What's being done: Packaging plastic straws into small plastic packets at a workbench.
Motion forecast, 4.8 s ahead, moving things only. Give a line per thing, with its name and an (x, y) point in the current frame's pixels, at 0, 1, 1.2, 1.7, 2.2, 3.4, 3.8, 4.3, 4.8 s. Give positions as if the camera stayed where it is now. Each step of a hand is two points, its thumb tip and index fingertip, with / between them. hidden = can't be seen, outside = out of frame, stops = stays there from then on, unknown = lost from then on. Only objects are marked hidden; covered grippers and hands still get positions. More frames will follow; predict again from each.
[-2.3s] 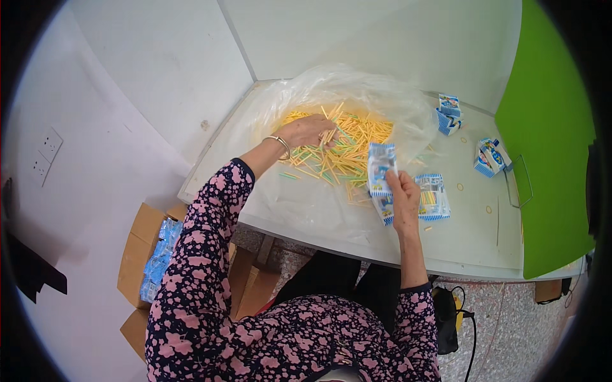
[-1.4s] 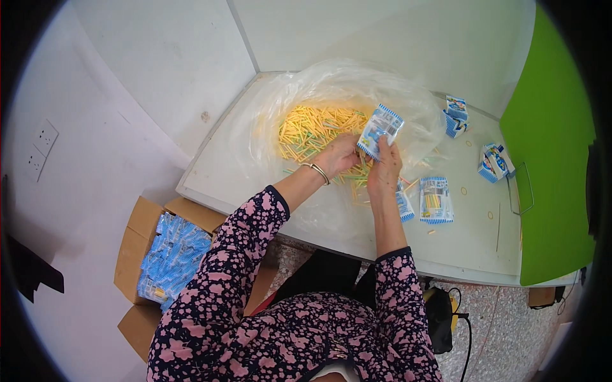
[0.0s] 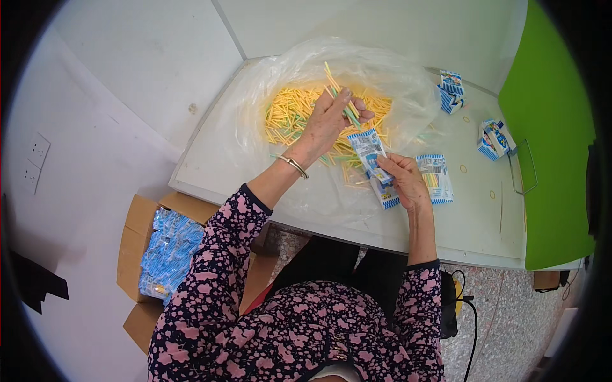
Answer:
blue and white plastic packet: (371, 157) (374, 163) (378, 162) (375, 164) (377, 160) (372, 156) (374, 159) (380, 156) (385, 159)
bunch of yellow and green straws: (342, 98) (363, 112) (361, 113) (367, 117) (369, 129) (371, 158) (373, 162) (378, 161) (383, 164)
left hand: (348, 90)/(358, 100) (368, 102)/(380, 116) (369, 107)/(381, 121) (374, 110)/(384, 124) (372, 119)/(377, 120) (364, 115)/(368, 119) (369, 126)/(376, 131) (381, 149)/(380, 129) (379, 148)/(381, 117)
right hand: (379, 159)/(374, 164) (380, 163)/(375, 164) (384, 163)/(376, 162) (383, 168)/(377, 167) (384, 163)/(377, 162) (381, 159)/(374, 151) (381, 161)/(374, 151) (387, 162)/(381, 153) (386, 169)/(381, 160)

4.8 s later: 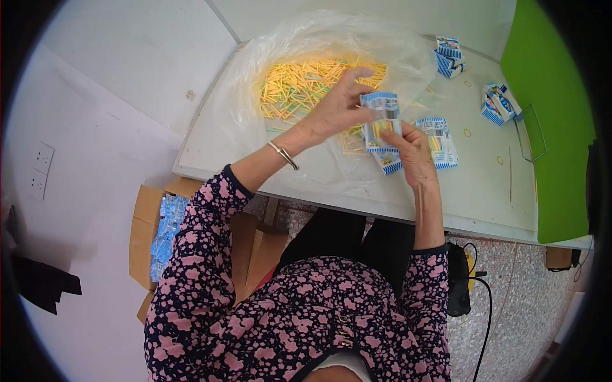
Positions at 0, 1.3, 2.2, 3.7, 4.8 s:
blue and white plastic packet: (382, 122) (375, 129) (372, 131) (440, 140) (440, 140)
blue and white plastic packet: (388, 159) (388, 159) (388, 159) (390, 119) (366, 134)
single green straw: hidden (353, 69) (369, 106) hidden hidden
left hand: (375, 112)/(374, 82) (357, 75)/(354, 52) (370, 100)/(375, 103) (382, 113)/(379, 100) (318, 101)/(319, 97)
right hand: (385, 134)/(379, 126) (381, 137)/(373, 136) (379, 139)/(371, 138) (399, 124)/(401, 119) (375, 138)/(374, 147)

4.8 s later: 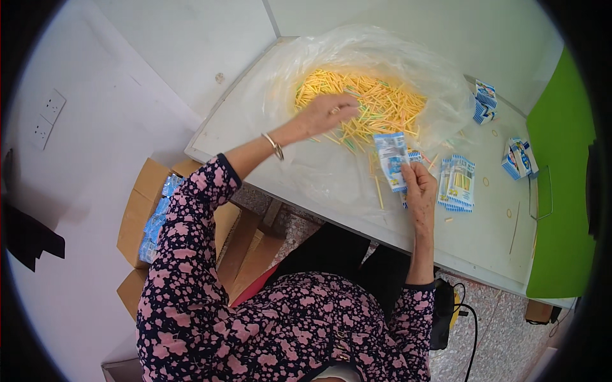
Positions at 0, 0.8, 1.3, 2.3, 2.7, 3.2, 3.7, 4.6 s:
blue and white plastic packet: (393, 161) (391, 160) (389, 157) (422, 137) (423, 130) (428, 126) (391, 138) (391, 149)
bunch of yellow and green straws: hidden hidden (337, 86) (355, 87) (394, 133) (390, 125) (361, 86) (378, 110)
left hand: (352, 118)/(353, 113) (335, 92)/(342, 86) (345, 94)/(340, 86) (361, 81)/(367, 87) (404, 118)/(403, 119) (392, 108)/(395, 111) (353, 62)/(365, 69) (376, 91)/(388, 104)
right hand: (400, 167)/(396, 175) (401, 166)/(397, 177) (400, 165)/(395, 175) (416, 148)/(408, 152) (418, 132)/(411, 125) (425, 136)/(417, 132) (402, 143)/(395, 145) (402, 153)/(393, 154)

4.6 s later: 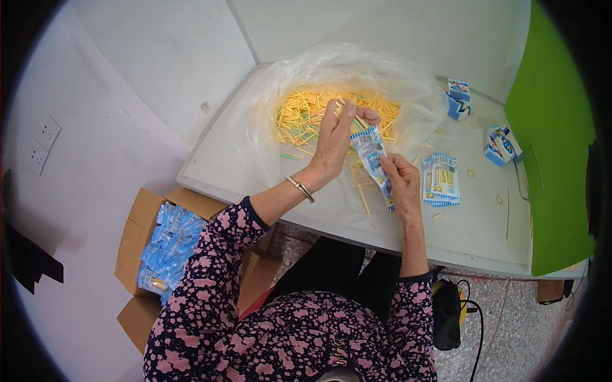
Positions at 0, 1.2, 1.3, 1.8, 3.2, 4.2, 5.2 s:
blue and white plastic packet: (372, 156) (380, 160) (385, 161) (439, 177) stops
blue and white plastic packet: (388, 191) (388, 191) (388, 191) (388, 191) (365, 179) (401, 152) (405, 153)
bunch of yellow and green straws: (355, 120) (378, 146) (383, 164) (439, 182) hidden hidden hidden
left hand: (351, 102)/(364, 113) (364, 112)/(382, 122) (383, 130)/(393, 126) (363, 142)/(365, 141) (361, 169)/(362, 167) (356, 141)/(353, 125) (348, 133)/(347, 125)
right hand: (383, 159)/(376, 162) (390, 165)/(382, 163) (395, 165)/(388, 160) (447, 175)/(447, 172) (379, 183)/(379, 182) (413, 167)/(411, 182) (411, 166)/(409, 181)

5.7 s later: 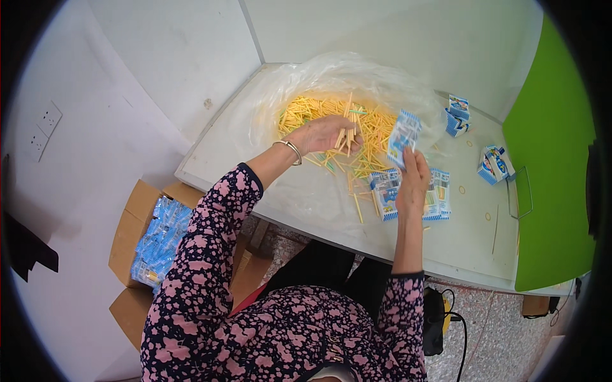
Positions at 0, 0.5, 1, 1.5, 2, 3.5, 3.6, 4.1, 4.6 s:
blue and white plastic packet: (404, 139) (374, 117) (404, 130) (393, 149) (392, 130) (380, 163) (379, 165) (381, 178) (385, 183)
bunch of yellow and orange straws: (347, 132) (359, 151) (355, 122) (352, 118) (364, 125) (352, 110) (355, 109) (367, 125) (374, 134)
left hand: (353, 128)/(357, 137) (369, 139)/(374, 149) (359, 130)/(361, 138) (354, 122)/(353, 127) (376, 120)/(381, 124) (362, 103)/(372, 115) (364, 100)/(374, 114) (377, 118)/(389, 133) (385, 128)/(393, 137)
right hand: (405, 150)/(400, 154) (378, 123)/(376, 129) (409, 140)/(406, 141) (400, 157)/(394, 161) (390, 137)/(383, 129) (390, 167)/(385, 171) (389, 170)/(384, 173) (388, 184)/(387, 192) (392, 188)/(389, 198)

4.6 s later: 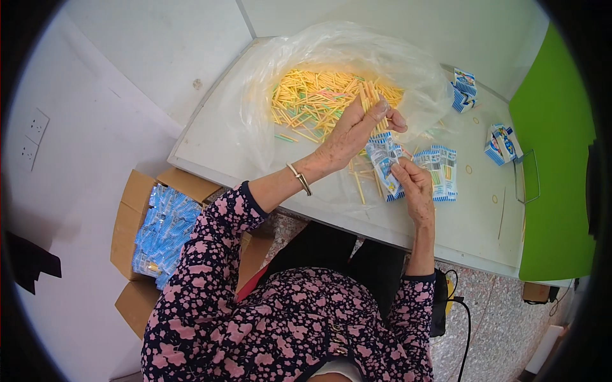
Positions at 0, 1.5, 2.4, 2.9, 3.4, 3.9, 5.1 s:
blue and white plastic packet: (386, 161) (383, 160) (439, 170) stops
blue and white plastic packet: (393, 189) (393, 189) (393, 189) (394, 168) (400, 158) (390, 172) (368, 157)
bunch of yellow and orange straws: (374, 109) (380, 163) (435, 173) hidden hidden hidden hidden
left hand: (385, 102)/(395, 112) (386, 149)/(393, 134) (396, 141)/(397, 129) (381, 142)/(382, 132) (389, 151)/(387, 141) (390, 157)/(394, 147) (323, 84)/(326, 79)
right hand: (394, 167)/(391, 177) (392, 163)/(386, 158) (440, 172)/(452, 165) (402, 172)/(413, 167) (406, 160)/(412, 160) (397, 165)/(395, 164) (368, 168)/(377, 183)

